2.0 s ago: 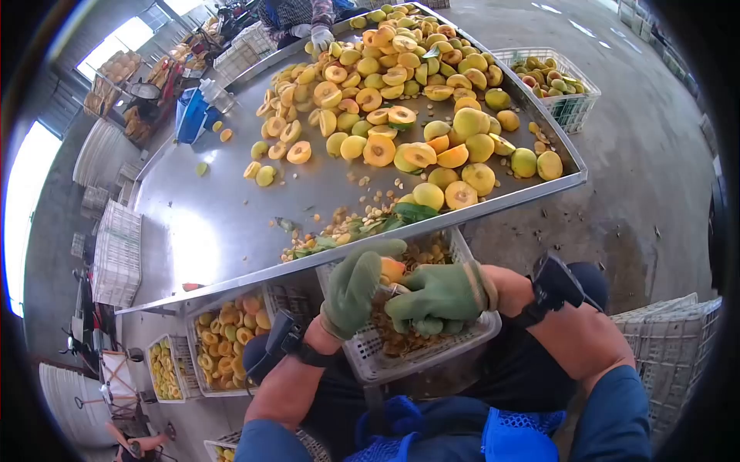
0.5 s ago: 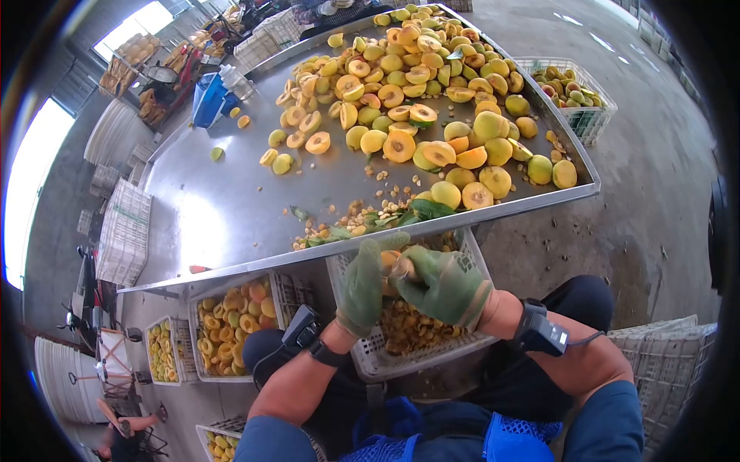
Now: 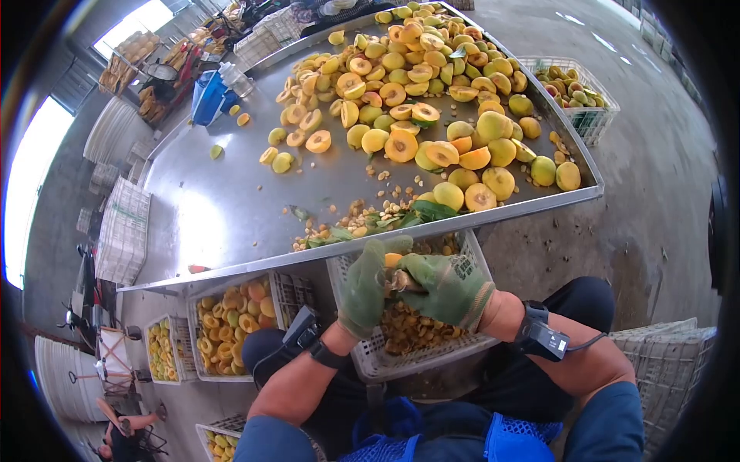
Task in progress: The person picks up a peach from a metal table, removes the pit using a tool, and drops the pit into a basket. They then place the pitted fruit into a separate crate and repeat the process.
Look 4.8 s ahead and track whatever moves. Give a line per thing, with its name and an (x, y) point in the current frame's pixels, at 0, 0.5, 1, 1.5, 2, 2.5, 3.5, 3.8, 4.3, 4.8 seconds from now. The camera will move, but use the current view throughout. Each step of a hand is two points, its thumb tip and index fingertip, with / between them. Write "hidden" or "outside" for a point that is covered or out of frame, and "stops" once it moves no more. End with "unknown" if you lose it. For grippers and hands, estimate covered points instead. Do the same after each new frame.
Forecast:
metal pitting tool: (401, 281) (408, 270) (427, 242) (435, 291) (426, 308) (454, 303) (403, 214) (390, 229) (388, 244) hidden
orange peach half: (391, 263) (402, 259) (376, 262) (225, 329) hidden hidden hidden hidden hidden hidden
yellow peach half: (449, 196) (449, 196) (449, 196) (449, 196) (449, 196) (451, 190) (379, 223) (356, 236) (382, 238) (386, 244)
left hand: (372, 247)/(402, 245) (391, 253)/(405, 239) (361, 244)/(376, 237) (217, 319)/(221, 315) (209, 271)/(205, 262) (456, 191)/(444, 172) (349, 216)/(386, 211) (365, 237)/(373, 216) (373, 241)/(377, 220) (370, 233)/(382, 224)
right hand: (400, 292)/(406, 277) (406, 275)/(416, 263) (425, 258)/(440, 255) (429, 302)/(456, 297) (425, 321)/(439, 308) (453, 313)/(462, 302) (395, 230)/(408, 223) (381, 245)/(397, 237) (388, 264)/(399, 249) (399, 274)/(406, 257)

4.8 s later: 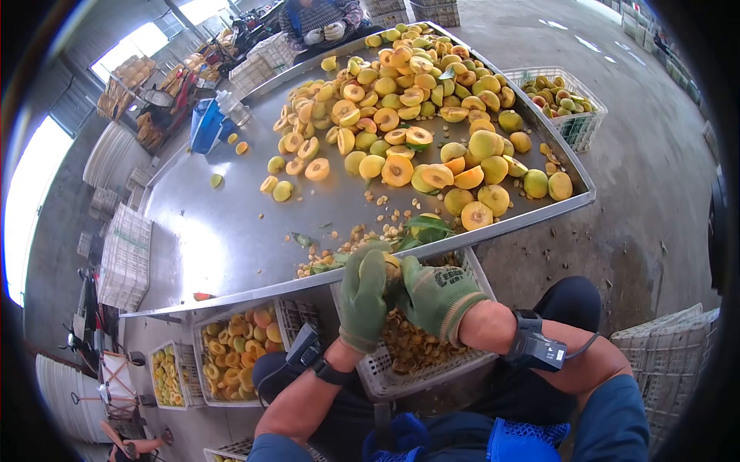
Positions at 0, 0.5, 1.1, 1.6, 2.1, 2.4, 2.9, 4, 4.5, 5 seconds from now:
metal pitting tool: hidden hidden hidden hidden hidden hidden hidden (399, 293) (398, 315) (417, 213)
yellow peach half: (388, 267) (391, 269) (389, 266) (389, 264) (383, 266) (388, 270) (401, 276) (395, 277) (346, 275) (221, 344)
left hand: (372, 258)/(383, 248) (377, 261)/(385, 251) (381, 260)/(383, 249) (388, 258)/(387, 247) (363, 261)/(372, 243) (370, 267)/(377, 245) (384, 266)/(398, 249) (392, 278)/(404, 246) (314, 249)/(362, 245) (223, 343)/(216, 335)
right hand: (402, 294)/(408, 278) (399, 300)/(408, 284) (401, 292)/(410, 277) (403, 291)/(412, 276) (392, 297)/(405, 286) (399, 302)/(410, 295) (405, 308)/(421, 331) (391, 308)/(403, 338) (400, 326)/(416, 346) (410, 225)/(420, 217)

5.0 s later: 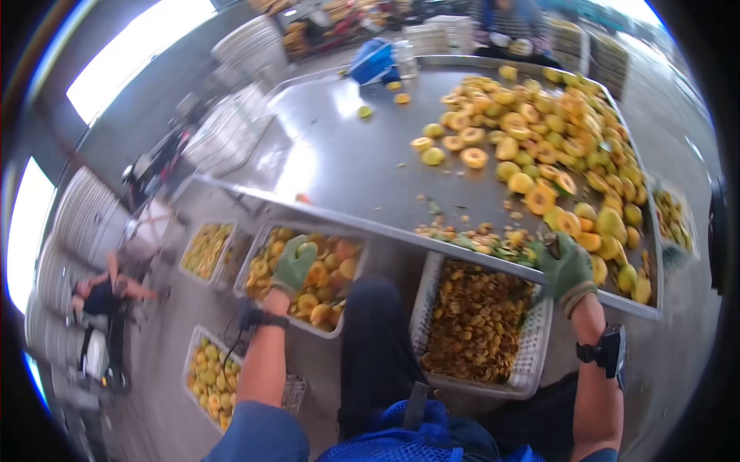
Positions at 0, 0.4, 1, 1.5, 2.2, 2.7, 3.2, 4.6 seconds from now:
metal pitting tool: (550, 243) hidden hidden hidden hidden (497, 339) (620, 288) hidden
yellow-orange peach half: (567, 223) (567, 223) (567, 223) (567, 223) (567, 223) (567, 223) (567, 223) (497, 274)
left hand: (311, 250)/(307, 239) (301, 275)/(293, 270) (321, 293)/(312, 273) (287, 246)/(279, 237) (299, 288)/(287, 269) (341, 302)/(340, 284) (487, 220)/(490, 196) (501, 249)/(512, 250)
right hand: (541, 248)/(550, 247) (509, 236)/(525, 229) (505, 309)/(506, 301) (507, 335)/(512, 327) (502, 340)/(505, 335) (490, 347)/(496, 337) (606, 288)/(595, 296) (496, 295)/(510, 284)

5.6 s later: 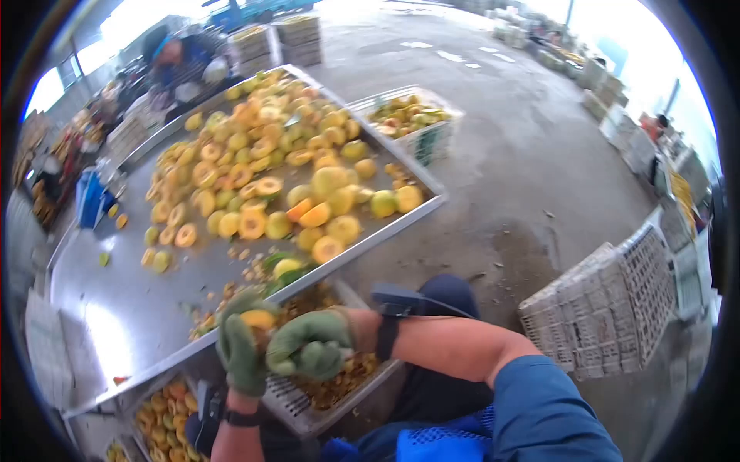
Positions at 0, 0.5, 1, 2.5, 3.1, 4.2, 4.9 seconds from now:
metal pitting tool: hidden (288, 353) (303, 300) (274, 305) (269, 304) hidden (291, 327)
yellow-orange peach half: (259, 321) (211, 351) hidden hidden hidden hidden hidden
yellow-green peach half: (288, 270) (288, 270) (288, 270) (247, 310) (250, 307) (257, 318) (274, 318)
left hand: (238, 326)/(247, 297) (193, 341)/(208, 323) (141, 376)/(130, 367) (233, 298)/(245, 280) (225, 298)/(245, 280) (249, 311)/(251, 296) (272, 310)/(278, 295)
right hand: (282, 353)/(299, 367) (287, 370)/(311, 362) (300, 307)/(316, 308) (272, 314)/(283, 310) (272, 316)/(278, 304) (274, 342)/(277, 336) (293, 349)/(303, 357)

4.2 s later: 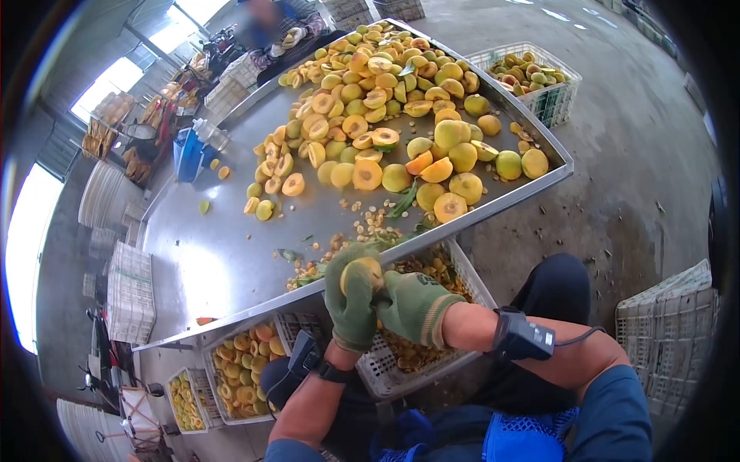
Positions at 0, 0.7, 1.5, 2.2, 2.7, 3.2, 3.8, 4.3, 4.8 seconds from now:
metal pitting tool: hidden (398, 292) (391, 290) (388, 289) (381, 298) (396, 302) (384, 307) (395, 341) hidden
yellow-green peach half: (362, 276) (381, 279) (374, 280) (376, 280) (371, 287) (386, 284) (379, 288) (319, 297) hidden
left hand: (354, 270)/(359, 252) (380, 271)/(389, 255) (371, 277)/(382, 256) (352, 269)/(382, 251) (347, 291)/(369, 258) (368, 280)/(387, 262) (354, 290)/(379, 261) (279, 279)/(322, 262) (268, 276)/(265, 268)
right hand: (375, 305)/(380, 298) (395, 316)/(403, 325) (390, 312)/(396, 320) (389, 320)/(393, 332) (387, 326)/(390, 341) (393, 324)/(395, 325) (392, 339)/(401, 350) (386, 359)/(416, 364) (429, 358)/(438, 350)

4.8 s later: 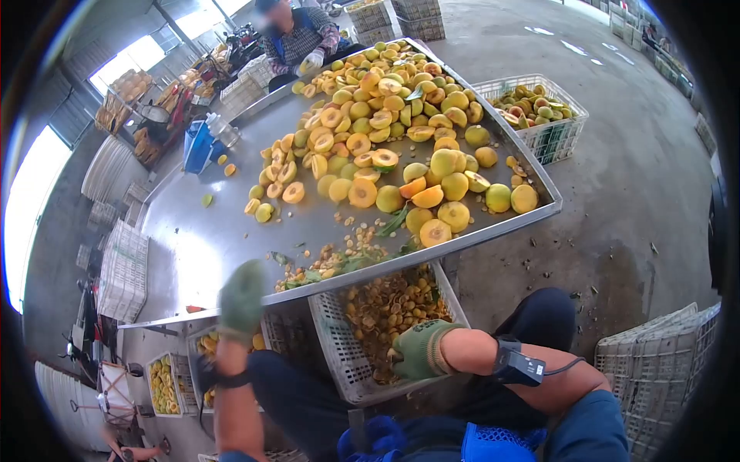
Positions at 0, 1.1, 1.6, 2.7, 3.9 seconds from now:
metal pitting tool: hidden (370, 282) (351, 298) hidden (359, 331)
yellow-orange peach half: (435, 233) (348, 286) (343, 296) (352, 296) (320, 300)
left hand: (259, 275)/(257, 268) (343, 281)/(345, 260) (326, 277)/(347, 274) (337, 282)/(348, 275) (287, 278)/(329, 271)
right hand: (395, 370)/(406, 364) (358, 299)/(365, 306) (350, 316)/(359, 301) (355, 323)/(358, 319) (366, 351)/(383, 358)

